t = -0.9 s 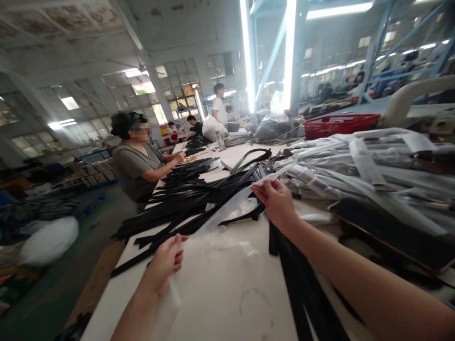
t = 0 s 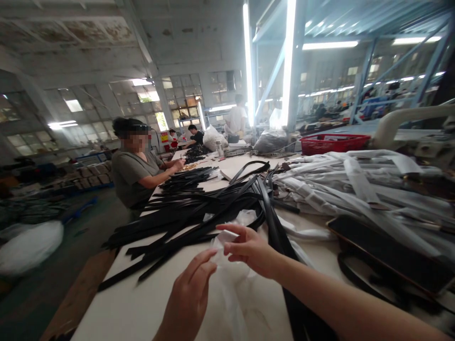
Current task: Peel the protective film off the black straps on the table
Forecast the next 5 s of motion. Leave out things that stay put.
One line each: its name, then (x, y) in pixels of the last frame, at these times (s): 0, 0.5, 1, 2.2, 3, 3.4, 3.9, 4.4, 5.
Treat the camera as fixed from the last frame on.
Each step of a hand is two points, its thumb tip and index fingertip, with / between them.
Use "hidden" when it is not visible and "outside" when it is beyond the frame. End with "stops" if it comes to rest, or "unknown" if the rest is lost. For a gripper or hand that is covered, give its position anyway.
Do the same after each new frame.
translucent plastic sleeve: (225, 270) (219, 270) (206, 288) (208, 282) (214, 284) (192, 276) outside (143, 337) (200, 302)
black strap: hidden hidden hidden hidden hidden (224, 211) (201, 232) (202, 245) (207, 237)
black strap: hidden hidden hidden hidden hidden hidden hidden (272, 253) (238, 276)
left hand: (210, 274)/(222, 268) (211, 266)/(213, 263) (213, 263)/(204, 249) (205, 260)/(198, 242) (195, 251)/(196, 238) (194, 255)/(185, 237) (160, 282)/(157, 259) (165, 292)/(164, 284) (218, 274)/(217, 271)
right hand: (223, 250)/(217, 230) (225, 235)/(227, 238) (217, 268)/(212, 244) (209, 271)/(207, 274) (205, 287)/(208, 292) (209, 266)/(210, 268) (230, 241)/(229, 245) (262, 220)/(257, 223) (212, 271)/(213, 275)

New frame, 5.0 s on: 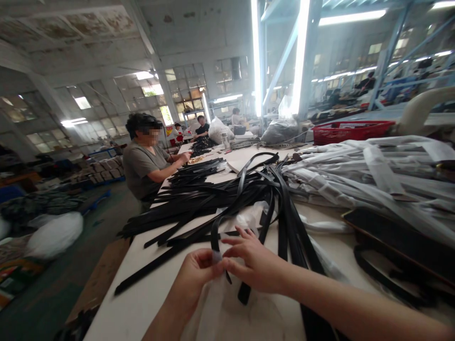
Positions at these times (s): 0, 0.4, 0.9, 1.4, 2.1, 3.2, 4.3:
translucent plastic sleeve: (212, 289) (222, 293) (220, 293) (231, 305) (222, 308) (225, 303) (215, 332)
black strap: (217, 227) (241, 223) (238, 229) (237, 248) (228, 260) (234, 250) (218, 317)
left hand: (229, 264)/(227, 260) (232, 277)/(230, 255) (236, 274)/(232, 260) (238, 273)/(236, 289) (233, 262)/(232, 282) (237, 268)/(235, 288) (232, 260)/(236, 278)
right hand: (222, 260)/(223, 264) (234, 222)/(242, 237) (233, 229)/(241, 247) (232, 230)/(231, 243) (228, 237)/(230, 251) (227, 238)/(230, 251) (222, 262)/(230, 269)

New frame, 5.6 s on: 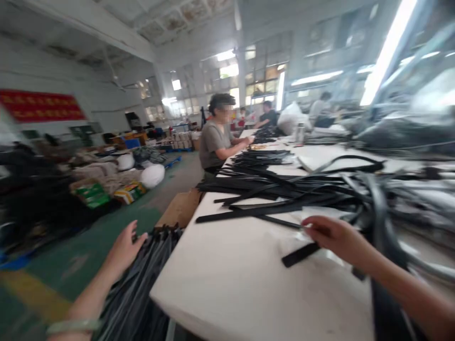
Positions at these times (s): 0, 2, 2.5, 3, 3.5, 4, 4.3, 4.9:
black strap: (302, 253) (302, 253) (302, 253) (312, 224) (284, 236) (288, 245) (284, 240) (292, 247)
translucent plastic sleeve: hidden (277, 282) (294, 244) (282, 243) (282, 249) (280, 259) (278, 253) (295, 258)

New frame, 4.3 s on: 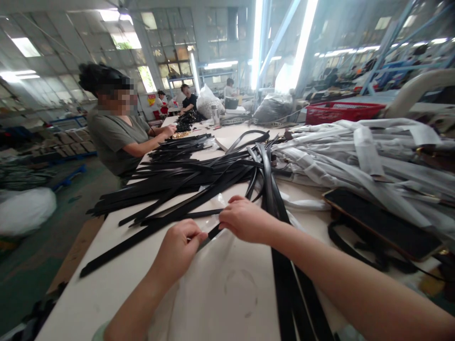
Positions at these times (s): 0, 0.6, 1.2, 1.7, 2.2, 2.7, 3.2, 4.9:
black strap: (212, 234) (223, 240) (211, 271) (216, 254) (217, 260) (217, 239) (223, 242) hidden
translucent plastic sleeve: (186, 279) (204, 275) (195, 311) (192, 308) (200, 308) (203, 276) (210, 268) hidden
left hand: (206, 233)/(203, 249) (222, 249)/(212, 258) (226, 241)/(217, 250) (226, 239)/(218, 251) (226, 237)/(220, 250) (221, 232)/(215, 249) (224, 236)/(219, 254) outside
right hand: (220, 228)/(227, 230) (233, 209)/(238, 213) (220, 224)/(229, 230) (228, 203)/(236, 211) (221, 218)/(231, 224) (224, 206)/(236, 213) (221, 208)/(238, 215) (224, 243)/(217, 234)

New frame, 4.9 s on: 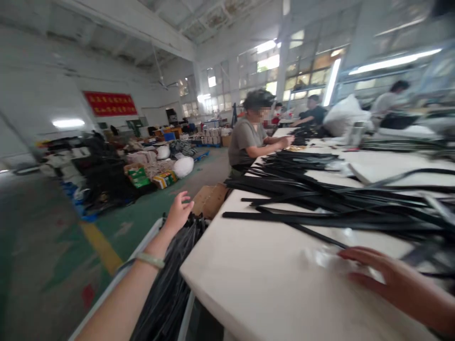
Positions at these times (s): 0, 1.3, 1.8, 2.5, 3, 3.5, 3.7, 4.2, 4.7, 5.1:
translucent plastic sleeve: (331, 260) (316, 205) (282, 262) (310, 267) (291, 263) (278, 256) (296, 286) (315, 275) (246, 259) (300, 282)
black strap: (316, 235) (316, 235) (316, 235) (316, 235) (316, 235) (316, 235) (316, 235) (316, 235) (303, 249) (312, 248)
right hand: (346, 274)/(337, 258) outside (351, 249)/(330, 244) (327, 259)/(326, 277) (325, 257)/(319, 250) (322, 258)/(312, 239) (315, 265)/(312, 267) (322, 254)/(308, 264) (350, 258)/(336, 258) (376, 238)/(352, 230)

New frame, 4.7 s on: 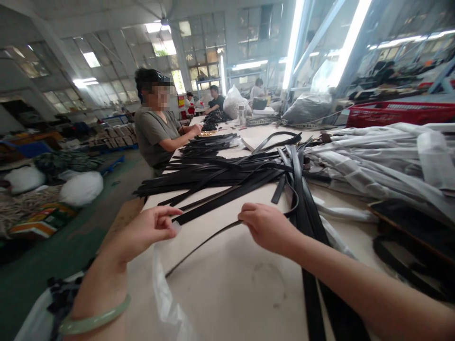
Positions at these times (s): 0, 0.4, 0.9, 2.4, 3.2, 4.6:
translucent plastic sleeve: (165, 289) (222, 275) (217, 262) (227, 270) (221, 280) (221, 283)
black strap: (227, 227) (238, 223) (225, 211) (255, 216) (248, 234) (241, 240)
left hand: (182, 231)/(185, 213) (227, 277)/(239, 261) (228, 254)/(233, 237) (243, 245)/(236, 221) (241, 235)/(230, 215) (242, 235)/(228, 211)
right hand: (248, 224)/(241, 230) (255, 201)/(242, 202) (236, 255)/(245, 258) (239, 236)/(239, 236) (241, 209)/(241, 222) (237, 226)/(236, 228)

